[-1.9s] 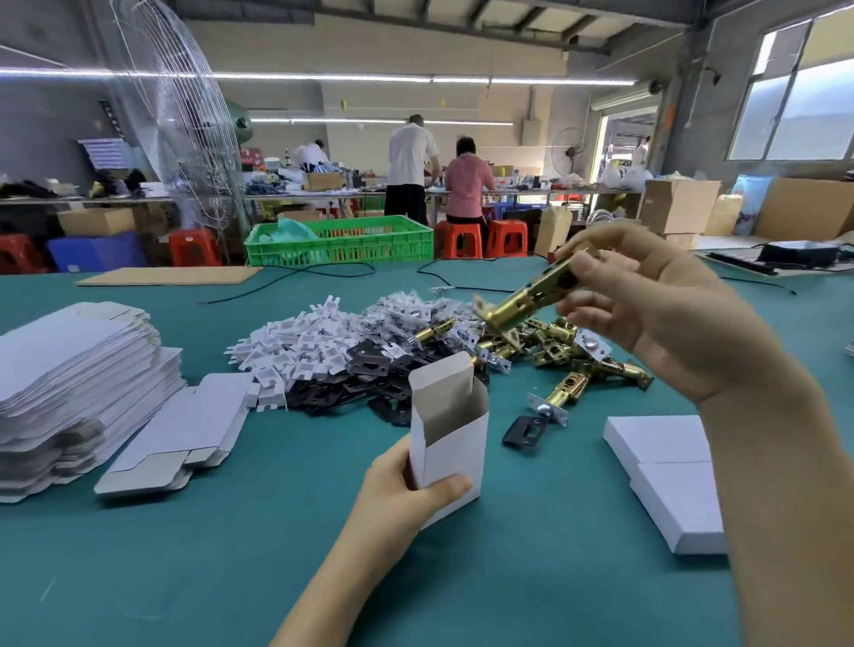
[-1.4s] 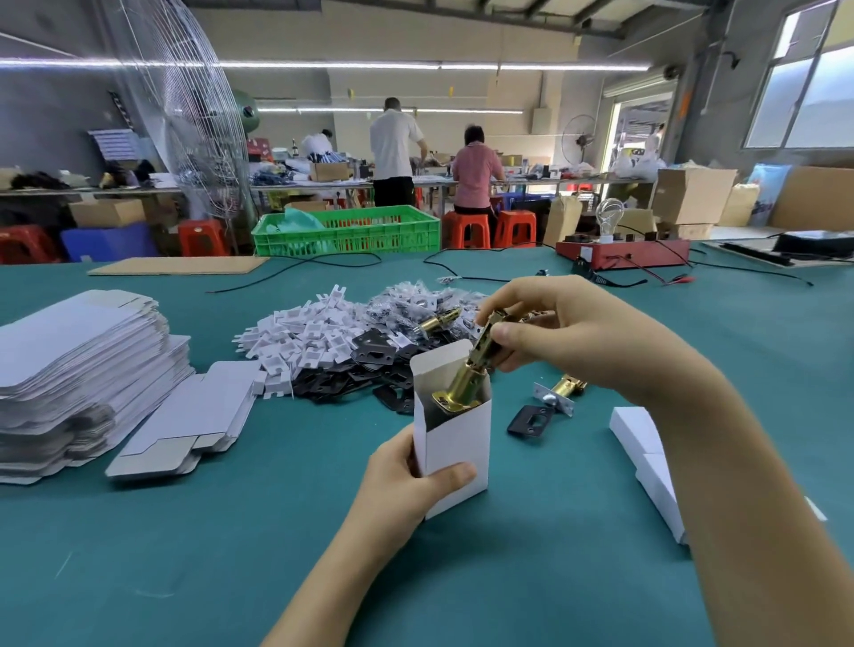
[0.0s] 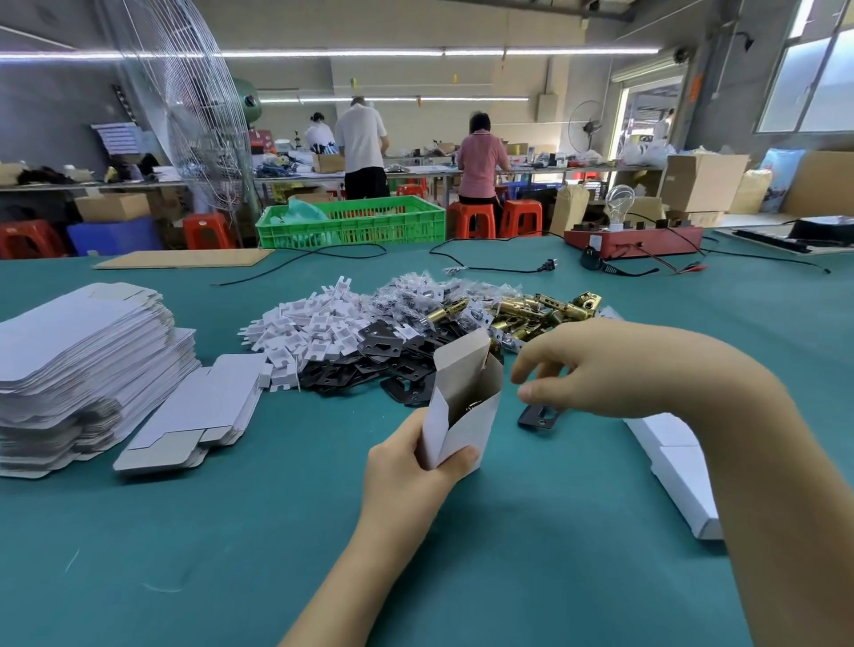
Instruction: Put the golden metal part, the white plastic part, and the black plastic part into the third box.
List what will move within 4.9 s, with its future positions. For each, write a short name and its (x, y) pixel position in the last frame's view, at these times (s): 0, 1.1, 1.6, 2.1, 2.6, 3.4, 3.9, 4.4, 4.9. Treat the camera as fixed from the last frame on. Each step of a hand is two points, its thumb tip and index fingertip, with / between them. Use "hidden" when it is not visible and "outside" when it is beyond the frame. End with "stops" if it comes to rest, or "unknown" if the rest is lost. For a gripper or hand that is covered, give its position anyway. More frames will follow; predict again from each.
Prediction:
white cardboard box: (462, 411) (335, 392) (334, 386) (340, 387) (354, 388) (463, 423) (461, 433) (459, 438) (471, 428)
white plastic part: hidden hidden hidden hidden hidden (569, 305) (457, 389) (448, 429) hidden
left hand: (476, 450)/(465, 414) (357, 406)/(345, 421) (361, 406)/(347, 415) (368, 404)/(352, 411) (373, 408)/(362, 413) (485, 457)/(478, 428) (482, 455)/(477, 431) (496, 467)/(483, 436) (492, 470)/(487, 432)
right hand: (507, 387)/(501, 388) (503, 409)/(473, 417) (367, 340)/(367, 328) (359, 346)/(350, 338) (418, 322)/(412, 314) (583, 286)/(584, 295) (464, 351)/(446, 359) (461, 417)/(436, 420) (506, 362)/(494, 366)

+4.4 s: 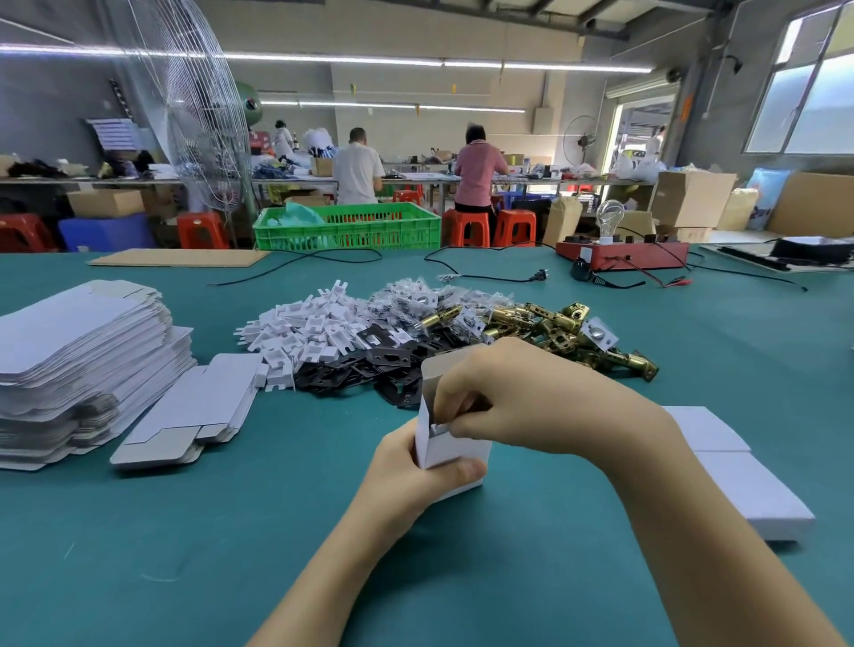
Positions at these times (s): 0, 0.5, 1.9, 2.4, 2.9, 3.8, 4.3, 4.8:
white cardboard box: (450, 438) (461, 429) (374, 403) (375, 405) (441, 424) (460, 435) (463, 428) (429, 417)
black plastic plate: (528, 412) (528, 412) hidden (533, 435) (540, 341) (456, 424) hidden hidden
left hand: (483, 466)/(472, 437) (480, 469)/(476, 433) (400, 408)/(384, 401) (404, 410)/(387, 399) (466, 452)/(455, 422) (487, 468)/(476, 432) (487, 470)/(477, 434) (462, 443)/(443, 417)
right hand: (451, 418)/(428, 420) (496, 366)/(484, 370) (520, 428)/(505, 406) (537, 432)/(532, 421) (546, 337)/(540, 331) (468, 403)/(446, 410) (537, 353)/(490, 386) (559, 365)/(522, 377)

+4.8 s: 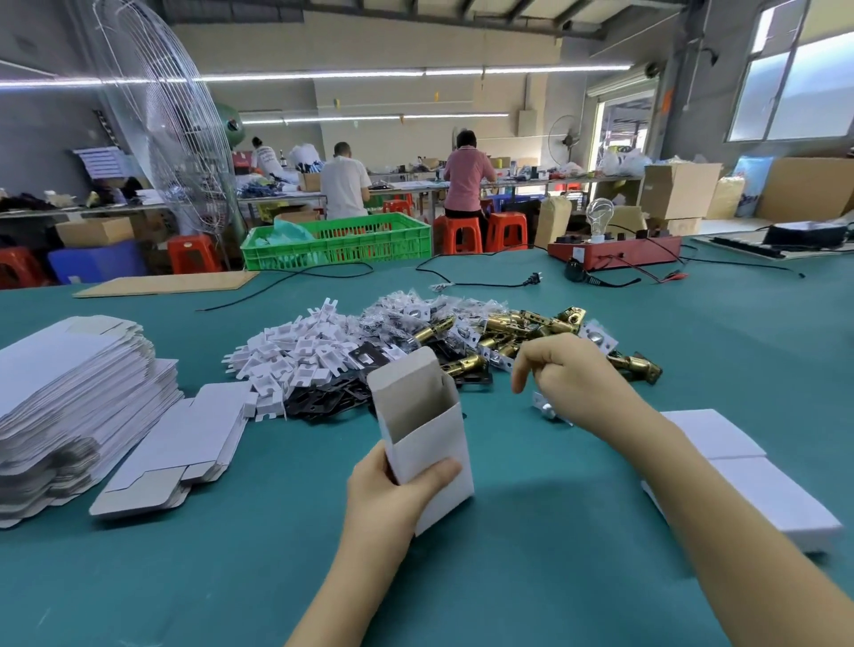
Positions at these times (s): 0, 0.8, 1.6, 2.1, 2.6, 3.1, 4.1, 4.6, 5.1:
white cardboard box: (424, 443) (408, 434) (410, 435) (411, 438) (423, 441) (455, 446) (440, 450) (436, 448) (452, 444)
small clear bag of screws: hidden hidden hidden hidden (519, 354) (492, 352) (437, 427) hidden hidden
left hand: (461, 470)/(439, 441) (442, 456)/(428, 437) (442, 454)/(428, 434) (441, 454)/(426, 431) (463, 466)/(442, 436) (479, 490)/(466, 449) (474, 483)/(460, 450) (474, 482)/(460, 453) (475, 483)/(463, 445)
right hand: (558, 378)/(519, 394) (455, 344)/(442, 341) (449, 351)/(451, 363) (443, 353)/(455, 368) (527, 354)/(531, 354) (517, 356)/(511, 339) (434, 383)/(417, 392) (436, 432)/(410, 451) (477, 372)/(444, 389)

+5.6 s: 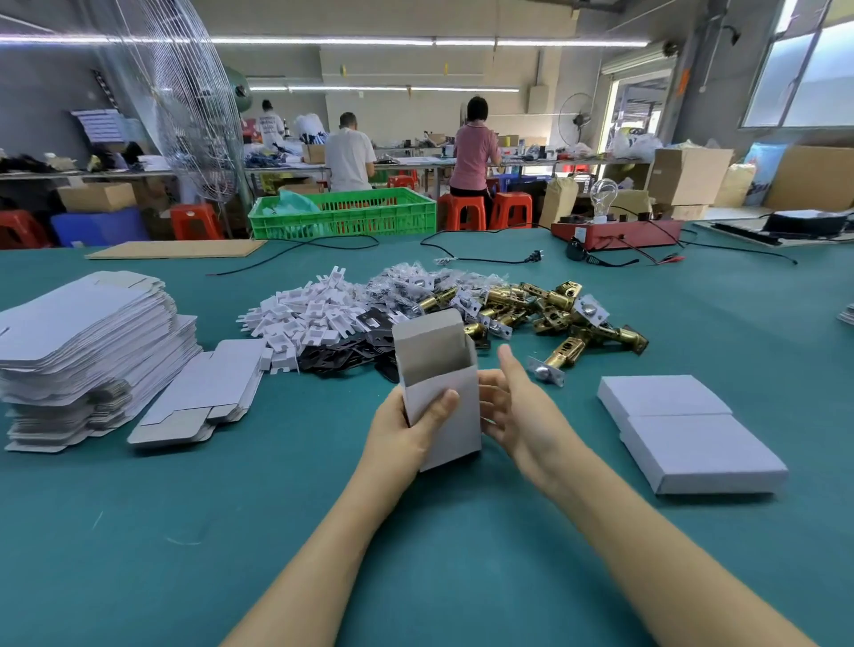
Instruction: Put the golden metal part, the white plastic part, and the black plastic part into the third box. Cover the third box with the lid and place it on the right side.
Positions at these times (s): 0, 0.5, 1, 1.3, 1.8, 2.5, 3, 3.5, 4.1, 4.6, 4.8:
white cardboard box: (440, 396) (457, 403) (466, 407) (463, 405) (468, 412) (473, 419) stops
left hand: (456, 396)/(450, 384) (411, 372)/(458, 380) (443, 371)/(460, 366) (430, 369)/(457, 350) (431, 367)/(451, 341) (436, 369)/(461, 378) (433, 376)/(446, 355) (436, 373)/(453, 358) (439, 378)/(453, 367) stops
right hand: (494, 348)/(455, 384) (494, 364)/(457, 387) (496, 360)/(442, 369) (492, 352)/(465, 350) (486, 362)/(468, 333) (501, 368)/(470, 375) (487, 375)/(470, 354) (488, 368)/(473, 354) (482, 375)/(473, 363) stops

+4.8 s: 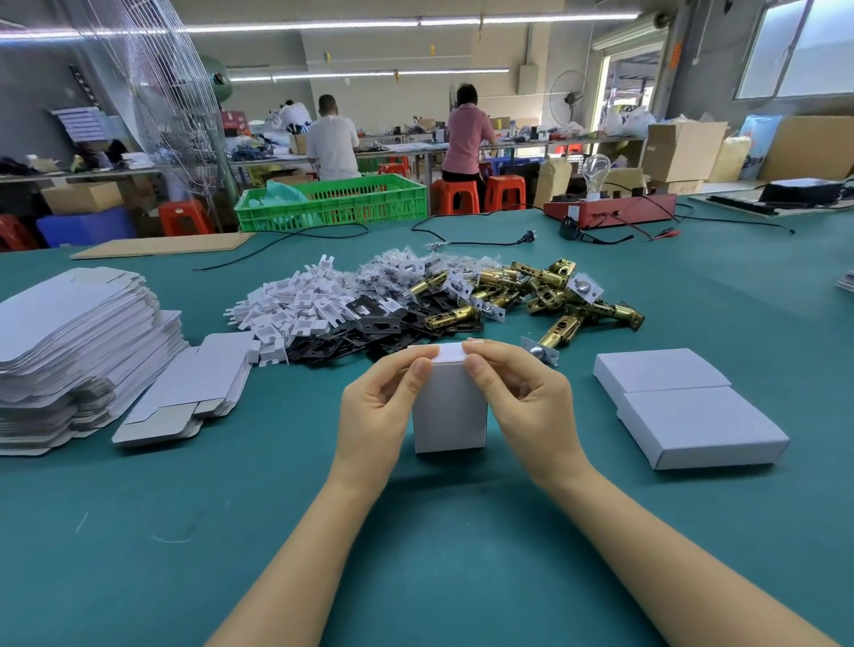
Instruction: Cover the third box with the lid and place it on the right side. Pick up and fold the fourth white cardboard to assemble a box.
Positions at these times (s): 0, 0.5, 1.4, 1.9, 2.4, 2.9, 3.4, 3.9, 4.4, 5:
white cardboard box: (450, 399) (453, 387) (475, 417) (764, 512) (761, 490) (761, 467) stops
white cardboard box blank: (187, 386) (187, 386) (187, 386) (187, 386) (187, 386) (187, 386) (187, 386) (192, 379) (250, 318) (449, 377)
left hand: (425, 364)/(438, 352) (458, 396)/(426, 337) (447, 387)/(449, 409) (453, 390)/(458, 414) (456, 395)/(461, 418) (457, 400)/(462, 423) (416, 376)/(426, 382) (239, 388)/(215, 381) (216, 332)/(226, 338) (414, 392)/(415, 384)
right hand: (471, 360)/(464, 346) (474, 349)/(474, 346) (430, 446)/(470, 360) (667, 495)/(749, 435) (678, 472)/(747, 449) (581, 391)/(578, 355) (510, 409)/(503, 411) (508, 409)/(498, 408) (508, 411)/(483, 412) (485, 360)/(482, 363)

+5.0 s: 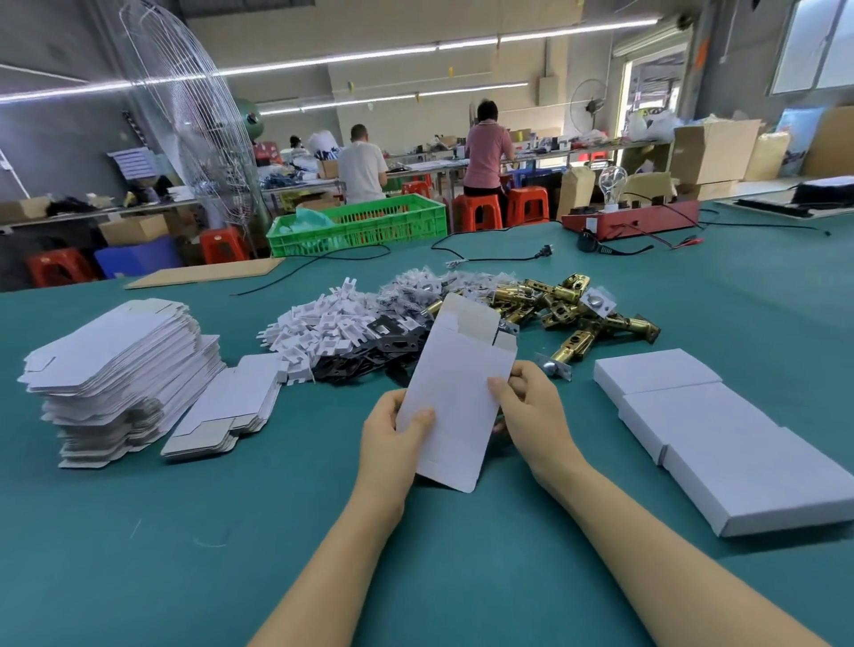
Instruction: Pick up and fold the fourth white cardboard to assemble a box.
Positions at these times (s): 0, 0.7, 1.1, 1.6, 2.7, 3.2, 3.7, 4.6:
white cardboard box blank: (456, 394) (447, 370) (443, 378) (445, 386) (435, 403) (433, 374) (469, 397) (472, 388)
left hand: (427, 408)/(428, 400) (395, 389)/(410, 376) (391, 387)/(403, 380) (454, 438)/(428, 348) (451, 409)/(425, 372) (441, 376)/(401, 378) (451, 384)/(459, 386) (450, 382)/(443, 335)
right hand: (494, 376)/(491, 379) (463, 386)/(490, 351) (463, 387)/(482, 377) (463, 379)/(481, 394) (448, 392)/(466, 405) (470, 379)/(481, 345) (527, 356)/(504, 392) (515, 341)/(492, 350)

